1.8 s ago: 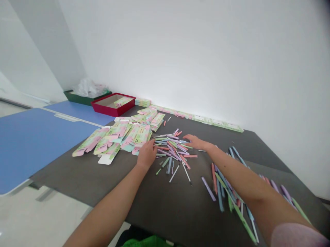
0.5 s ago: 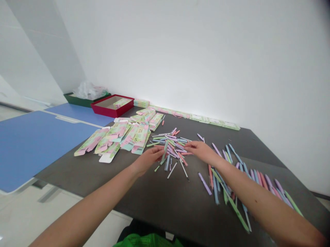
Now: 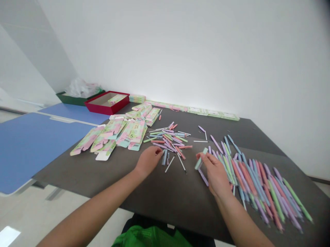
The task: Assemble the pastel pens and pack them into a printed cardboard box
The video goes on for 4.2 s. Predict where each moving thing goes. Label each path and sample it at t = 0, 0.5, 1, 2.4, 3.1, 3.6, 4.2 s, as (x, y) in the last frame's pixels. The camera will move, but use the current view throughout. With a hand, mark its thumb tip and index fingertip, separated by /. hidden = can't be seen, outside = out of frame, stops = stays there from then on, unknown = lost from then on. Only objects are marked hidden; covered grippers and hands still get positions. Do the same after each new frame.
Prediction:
green pen barrel: (201, 159) (200, 162) (217, 150) (194, 177) (187, 187) (191, 186) (206, 178)
green tapered pen front section: (165, 154) (172, 154) (182, 153) (183, 169) (191, 177) stops
left hand: (163, 155)/(162, 158) (162, 153)/(159, 155) (182, 148)/(184, 154) (188, 173)/(188, 176) (179, 147)/(180, 148) (188, 146)/(187, 144) (197, 162)/(197, 166)
right hand: (201, 155)/(196, 155) (200, 158)/(196, 162) (212, 152)/(208, 150) (187, 179)/(183, 178) (187, 186)/(185, 179) (191, 186)/(186, 179) (199, 176)/(194, 174)

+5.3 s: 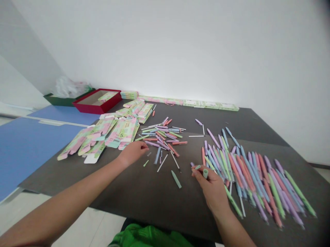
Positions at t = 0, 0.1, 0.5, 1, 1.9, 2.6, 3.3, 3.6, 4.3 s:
green pen barrel: (205, 174) (204, 175) (205, 172) (203, 179) (213, 183) (207, 187) (200, 180) (203, 182) (206, 177)
small green pen plunger: (198, 167) (197, 167) (196, 167) (193, 174) (202, 175) (196, 176) (191, 175) (185, 174) (180, 179)
left hand: (149, 150)/(147, 152) (150, 153)/(148, 155) (168, 158)/(168, 161) (174, 168)/(176, 168) (175, 166)/(176, 165) (182, 175)/(185, 176) (182, 174)/(186, 173) (182, 172)/(184, 174) (179, 170)/(182, 170)
right hand: (194, 171)/(192, 170) (193, 171)/(191, 171) (192, 170)/(189, 172) (188, 178)/(188, 186) (194, 178)/(194, 178) (188, 178)/(187, 179) (186, 177)/(182, 173) (189, 176)/(184, 173) (193, 175)/(191, 170)

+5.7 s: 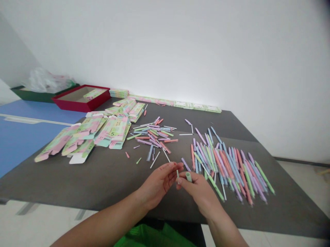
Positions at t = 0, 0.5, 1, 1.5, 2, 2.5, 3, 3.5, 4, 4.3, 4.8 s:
green pen barrel: (189, 177) (190, 172) (192, 172) (188, 170) (183, 173) (187, 171) (191, 172) (185, 172) (186, 167) (186, 171) (180, 174)
green tapered pen front section: (172, 178) (172, 178) (172, 178) (172, 178) (172, 178) (172, 178) (173, 170) (174, 176) (172, 175) (173, 177) (169, 179)
white ink refill: (155, 159) (155, 159) (155, 159) (155, 159) (155, 159) (155, 159) (155, 159) (155, 159) (159, 154) (159, 157) (174, 159)
left hand: (174, 165)/(179, 166) (179, 170)/(185, 174) (178, 169)/(181, 171) (176, 168)/(179, 170) (177, 177)/(177, 181) (178, 162)/(184, 155) (166, 171)/(166, 170) (170, 182)/(169, 181) (158, 156)/(155, 157) (160, 153)/(158, 157) (173, 154)/(172, 158)
right hand: (179, 179)/(179, 188) (179, 176)/(177, 180) (179, 173)/(182, 170) (186, 173)/(179, 166) (184, 176)/(178, 168) (184, 173)/(178, 173) (187, 174)/(182, 172) (177, 173)/(175, 172) (177, 168)/(174, 169) (177, 172)/(174, 171) (173, 174)/(170, 174)

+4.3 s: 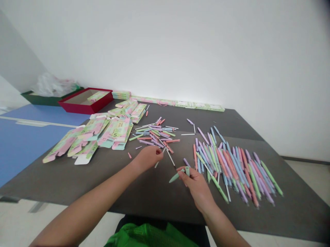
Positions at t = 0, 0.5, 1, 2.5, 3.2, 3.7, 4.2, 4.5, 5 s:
green pen barrel: (188, 172) (182, 174) (186, 170) (193, 161) (194, 162) (194, 159) (189, 160) (187, 161) (187, 162)
green tapered pen front section: (174, 178) (170, 180) (173, 176) (180, 162) (181, 161) (182, 159) (181, 163) (180, 165) (180, 165)
white ink refill: (161, 157) (175, 160) (183, 163) (192, 151) (193, 150) (194, 149) (187, 151) (182, 152) (182, 153)
left hand: (162, 153)/(160, 157) (174, 154)/(173, 158) (174, 163)/(176, 159) (148, 128)/(150, 126) (162, 124)/(161, 123) (168, 122)/(167, 121) (177, 145)/(174, 145) (177, 149)/(177, 148) (175, 148)/(176, 148)
right hand: (179, 172)/(177, 172) (175, 174)/(172, 175) (178, 170)/(174, 170) (184, 161)/(181, 162) (184, 162)/(181, 163) (185, 158)/(182, 160) (183, 159)/(180, 163) (181, 161)/(179, 164) (181, 161)/(179, 164)

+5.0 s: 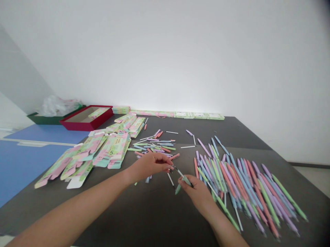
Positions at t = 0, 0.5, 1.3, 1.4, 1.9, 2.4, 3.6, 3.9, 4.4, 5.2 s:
green pen barrel: (187, 181) (187, 181) (187, 182) (187, 182) (190, 179) (189, 180) (180, 184) (178, 185) (179, 194) (183, 196)
green tapered pen front section: (178, 189) (178, 189) (180, 188) (179, 189) (181, 182) (164, 171) (172, 181) (172, 182) (168, 176) (169, 177)
left hand: (172, 168)/(174, 167) (172, 167)/(173, 167) (173, 169)/(178, 171) (175, 170)/(179, 170) (183, 187)/(184, 183) (164, 175)/(165, 170) (169, 181)/(172, 181) (171, 184)/(173, 184) (174, 179)/(174, 181) (172, 174)/(172, 180)
right hand: (181, 181)/(179, 184) (181, 181)/(179, 184) (180, 181)/(179, 186) (180, 182)/(179, 186) (182, 178)/(179, 181) (184, 179)/(181, 179) (180, 185)/(178, 183) (178, 187)/(176, 186) (177, 190)/(174, 201) (178, 184)/(172, 190)

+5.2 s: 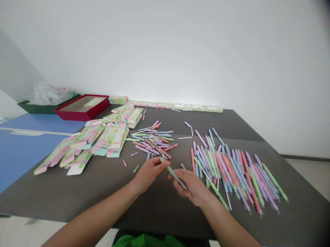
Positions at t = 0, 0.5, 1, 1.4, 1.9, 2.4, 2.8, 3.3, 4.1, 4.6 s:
green pen barrel: (179, 181) (175, 173) (177, 182) (170, 176) hidden hidden hidden (197, 171) (168, 170) (168, 170)
green tapered pen front section: (166, 165) (164, 164) (165, 165) (162, 164) (163, 168) (158, 174) (162, 173) (194, 160) (180, 159) (180, 159)
left hand: (169, 162)/(169, 168) (167, 162)/(167, 167) (168, 163)/(169, 168) (168, 165)/(168, 169) (162, 157)/(165, 160) (163, 161)/(165, 165) (164, 160)/(167, 165) (169, 167)/(173, 166) (165, 164)/(170, 166) (165, 164)/(170, 166)
right hand: (174, 171)/(169, 176) (171, 176)/(170, 178) (173, 173)/(168, 177) (171, 177)/(167, 178) (192, 183)/(180, 171) (195, 194)/(183, 183) (195, 193)/(182, 177) (208, 174)/(205, 167) (182, 173)/(181, 170) (188, 150)/(187, 147)

